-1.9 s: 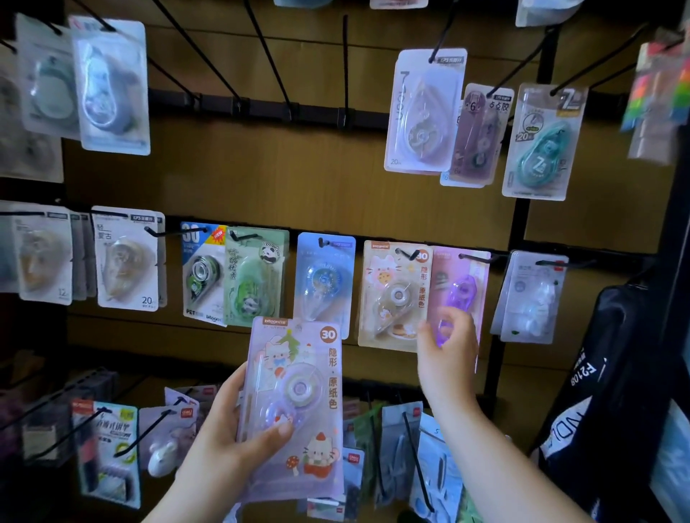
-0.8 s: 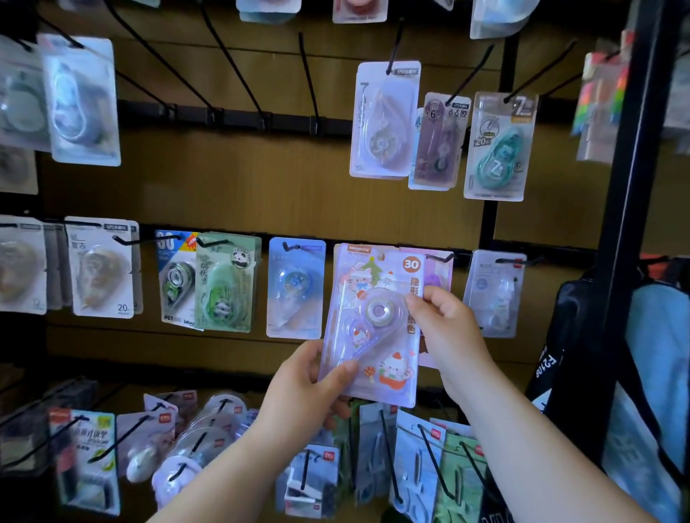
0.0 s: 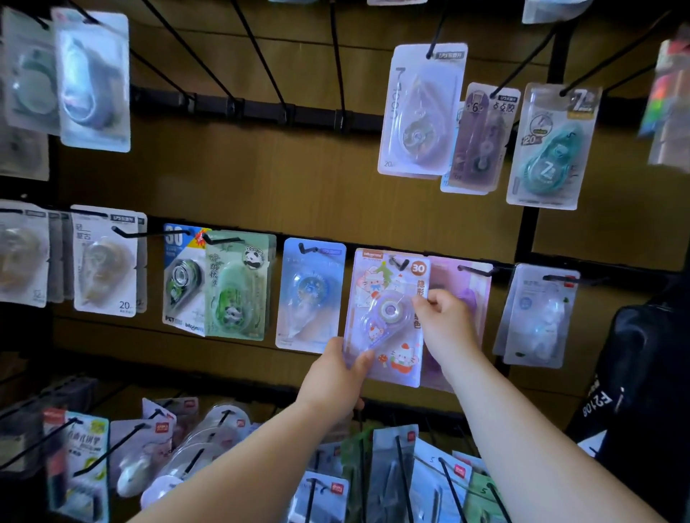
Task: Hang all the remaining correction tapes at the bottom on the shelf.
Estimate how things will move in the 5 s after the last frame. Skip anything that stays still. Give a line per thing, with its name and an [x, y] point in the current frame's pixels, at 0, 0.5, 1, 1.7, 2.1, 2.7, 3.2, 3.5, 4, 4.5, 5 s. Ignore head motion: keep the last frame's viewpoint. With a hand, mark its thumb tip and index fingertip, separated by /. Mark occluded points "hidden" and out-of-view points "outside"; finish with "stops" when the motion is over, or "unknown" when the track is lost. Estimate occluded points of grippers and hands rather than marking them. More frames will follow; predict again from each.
left hand: [369, 344]/[355, 352] [324, 428]/[323, 434] outside outside outside outside outside outside outside outside outside
right hand: [414, 291]/[407, 302] [427, 366]/[417, 372] outside outside outside outside outside outside outside outside outside

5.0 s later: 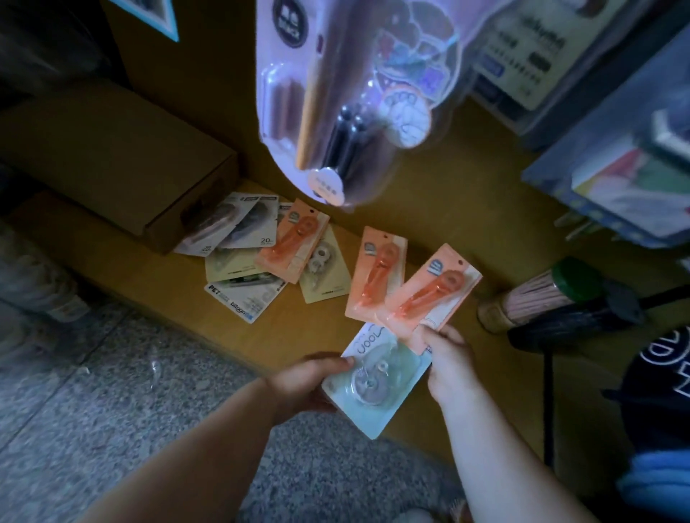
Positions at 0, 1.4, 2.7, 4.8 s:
orange correction tape pack: [429, 297] [469, 281] hidden hidden
orange correction tape pack: [376, 274] [331, 270] hidden hidden
green Moon correction tape pack: [376, 377] [388, 393] hidden hidden
left hand: [364, 365]/[366, 370] [357, 290]/[365, 304] unknown
right hand: [415, 329]/[417, 323] [450, 312]/[451, 309] unknown

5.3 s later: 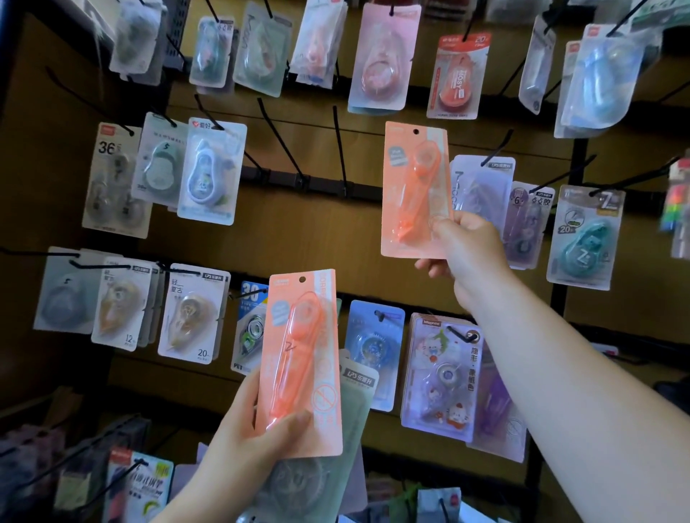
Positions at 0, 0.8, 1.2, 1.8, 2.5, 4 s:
orange correction tape pack: [416, 191] [428, 185] [415, 203] [393, 222] [390, 227] [390, 227]
orange correction tape pack: [301, 363] [305, 358] [300, 361] [296, 341] [357, 320] [412, 204]
green Moon correction tape pack: [313, 458] [328, 447] [324, 450] [309, 428] [360, 467] [285, 404]
purple Moon correction tape pack: [354, 485] [361, 478] [356, 478] [338, 452] [418, 480] [333, 414]
left hand: [316, 406]/[295, 361] [314, 433]/[305, 358] [320, 418]/[301, 345] [309, 400]/[294, 338] [380, 406]/[353, 336] [301, 448]/[294, 341]
right hand: [434, 220]/[423, 223] [450, 212]/[440, 210] [433, 227]/[425, 227] [397, 246]/[406, 238] [372, 301]/[372, 317] [430, 186]/[420, 202]

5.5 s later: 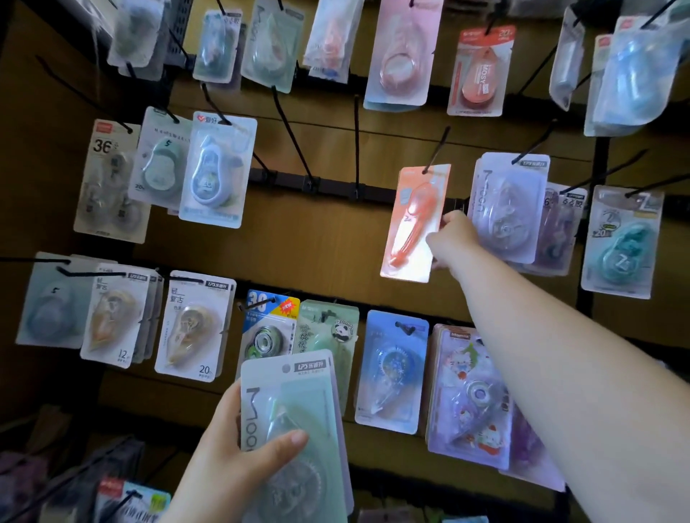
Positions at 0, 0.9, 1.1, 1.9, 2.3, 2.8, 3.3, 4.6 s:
green Moon correction tape pack: [293, 448] [434, 461] [498, 387] [563, 171] [567, 170] [567, 175] [553, 191] hidden
purple Moon correction tape pack: [344, 458] [472, 488] [511, 497] [426, 393] [396, 394] [411, 400] [410, 393] [565, 209]
left hand: [308, 492]/[297, 378] [458, 426]/[426, 395] [565, 522]/[464, 387] [482, 430]/[406, 347] [409, 390]/[383, 345] [443, 406]/[393, 354] [408, 393]/[394, 350] [576, 241]/[525, 199]
right hand: [431, 235]/[432, 225] [436, 472]/[462, 417] [503, 386]/[518, 370] [590, 158]/[585, 154] [596, 155]/[593, 164] [593, 166]/[585, 177] [569, 178]/[570, 185] [594, 179]/[589, 191]

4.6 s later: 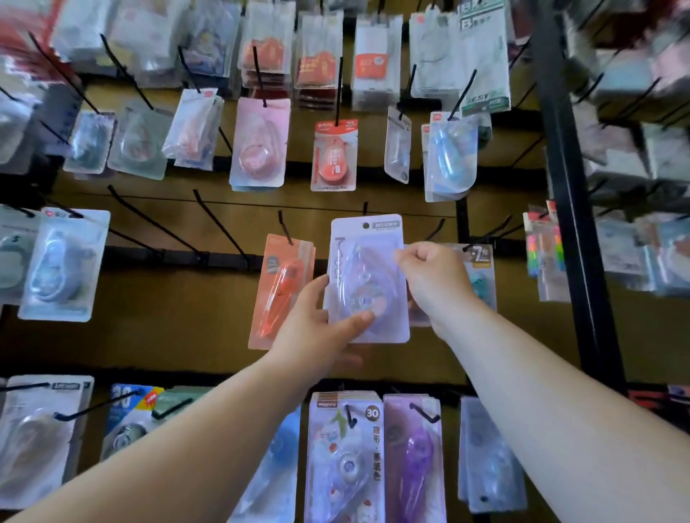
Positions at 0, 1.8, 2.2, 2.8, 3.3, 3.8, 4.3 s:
left hand: [375, 307]/[345, 269] [350, 311]/[323, 280] [293, 365]/[303, 373] unknown
right hand: [395, 248]/[385, 261] [377, 272]/[372, 271] [389, 319]/[381, 331] outside outside outside outside

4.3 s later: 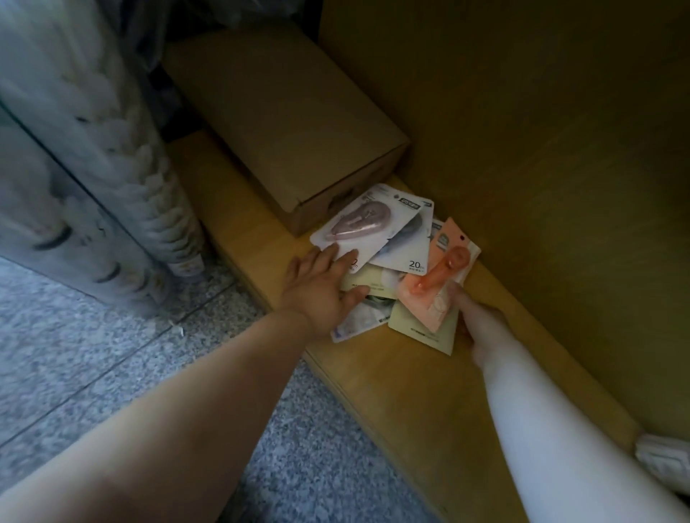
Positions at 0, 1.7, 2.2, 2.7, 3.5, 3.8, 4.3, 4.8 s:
orange correction tape pack: [439, 274] hidden outside hidden hidden hidden hidden hidden
pale yellow correction tape pack: [428, 320] hidden [587, 496] hidden hidden hidden hidden hidden
pale yellow correction tape pack: [374, 280] hidden outside hidden hidden hidden hidden hidden
white and beige correction tape pack: [437, 231] hidden outside hidden hidden hidden hidden hidden
left hand: [365, 282]/[355, 241] [483, 395]/[450, 379] outside/[547, 505] unknown

